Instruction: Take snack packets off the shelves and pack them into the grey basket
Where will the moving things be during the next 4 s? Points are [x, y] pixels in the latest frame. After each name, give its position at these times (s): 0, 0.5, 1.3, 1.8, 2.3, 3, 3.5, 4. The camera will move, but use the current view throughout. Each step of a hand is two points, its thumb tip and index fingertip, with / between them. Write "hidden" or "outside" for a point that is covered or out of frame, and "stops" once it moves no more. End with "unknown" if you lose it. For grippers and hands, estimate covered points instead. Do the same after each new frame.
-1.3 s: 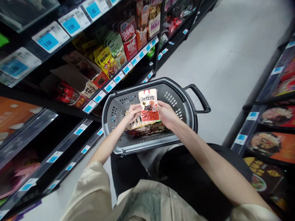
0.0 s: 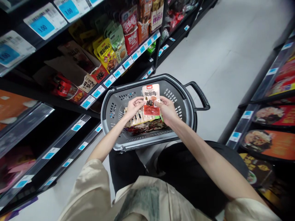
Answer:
red and white snack packet: [151, 100] [146, 102] [148, 103] [148, 104] [137, 102] [124, 99] [124, 100] [140, 102]
right hand: [151, 100]/[152, 98] [150, 102]/[150, 100] [152, 102]/[153, 101] [153, 102]/[155, 101] [153, 101]/[153, 101] [148, 106]/[147, 107] [147, 107]/[147, 108] [144, 107]/[143, 109]

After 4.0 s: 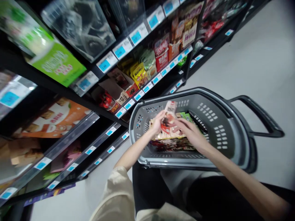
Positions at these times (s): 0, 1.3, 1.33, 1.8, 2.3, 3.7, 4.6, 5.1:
red and white snack packet: [169, 117] [114, 80] [114, 80] [120, 80] hidden hidden hidden hidden
right hand: [173, 122]/[171, 123] [166, 166]/[153, 153] [165, 163]/[153, 154] [161, 158]/[153, 153] [163, 163]/[154, 153] [163, 163]/[155, 151] [163, 160]/[156, 151] [162, 159]/[156, 151]

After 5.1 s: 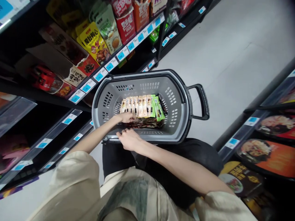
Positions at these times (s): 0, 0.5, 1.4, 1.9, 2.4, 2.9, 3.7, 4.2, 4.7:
cream snack packet with black lettering: hidden hidden [140, 107] [136, 94] [130, 89] [125, 86] [126, 88] [128, 89] [138, 93]
cream snack packet with black lettering: hidden hidden [140, 107] [139, 96] [150, 90] [151, 89] [151, 88] [151, 88] [140, 91]
right hand: [124, 142]/[120, 135] [122, 143]/[122, 139] [119, 143]/[121, 134] [140, 101]/[138, 94] [144, 88]/[145, 88] [147, 86]/[148, 87] [161, 78]/[148, 82] [160, 79]/[148, 80] [141, 90]/[136, 87]

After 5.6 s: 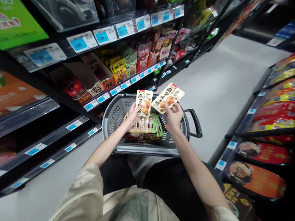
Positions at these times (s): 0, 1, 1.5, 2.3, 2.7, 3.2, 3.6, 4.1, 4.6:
cream snack packet with black lettering: [144, 103] [146, 108] [138, 109] [135, 109] [130, 110] [120, 101] [83, 73] [86, 75] [90, 78]
cream snack packet with black lettering: [168, 98] [147, 109] [139, 110] [135, 109] [131, 110] [121, 101] [83, 73] [86, 75] [90, 78]
left hand: [143, 104]/[142, 101] [147, 113]/[147, 105] [142, 115]/[140, 104] [135, 116]/[133, 103] [137, 114]/[134, 104] [123, 108]/[121, 94] [88, 77]/[82, 72] [92, 80]/[88, 77] [96, 82]/[96, 81]
right hand: [165, 104]/[168, 102] [151, 113]/[150, 113] [146, 111]/[144, 112] [141, 114]/[139, 114] [137, 115]/[135, 110] [138, 115]/[136, 109] [140, 115]/[137, 110] [145, 115]/[138, 110] [143, 118]/[136, 113]

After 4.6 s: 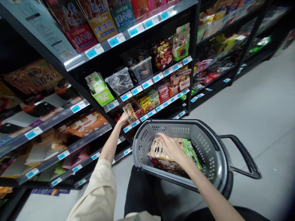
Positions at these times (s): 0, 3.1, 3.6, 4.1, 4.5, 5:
bunch of red and white snack packets: hidden hidden hidden hidden [172, 148] [171, 137]
red and white snack packet: hidden hidden hidden hidden [170, 148] [165, 139]
left hand: [132, 113]/[132, 113] [162, 160]/[164, 161] [173, 171]/[173, 172] unknown
right hand: [161, 138]/[157, 135] [156, 175]/[149, 166] [163, 177]/[155, 168] [167, 171]/[166, 162] [174, 147]/[177, 135] [169, 138]/[174, 136]

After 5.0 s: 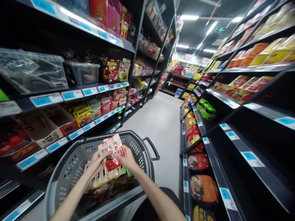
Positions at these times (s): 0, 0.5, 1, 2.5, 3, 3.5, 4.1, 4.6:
bunch of red and white snack packets: [114, 152] [119, 145] [131, 139] [104, 154] [107, 157] [111, 160] [112, 159] [125, 149]
red and white snack packet: [108, 156] [106, 155] [102, 153] [99, 158] [105, 159] [110, 161] [111, 160] [125, 149]
left hand: [111, 152]/[109, 148] [108, 151]/[109, 147] [101, 147]/[103, 146] [99, 149]/[105, 146] unknown
right hand: [113, 154]/[117, 150] [119, 147]/[120, 147] [129, 141]/[134, 137] [102, 164]/[98, 161] [107, 156]/[113, 146] [104, 161]/[113, 150] [104, 163]/[113, 150] [110, 156]/[115, 152]

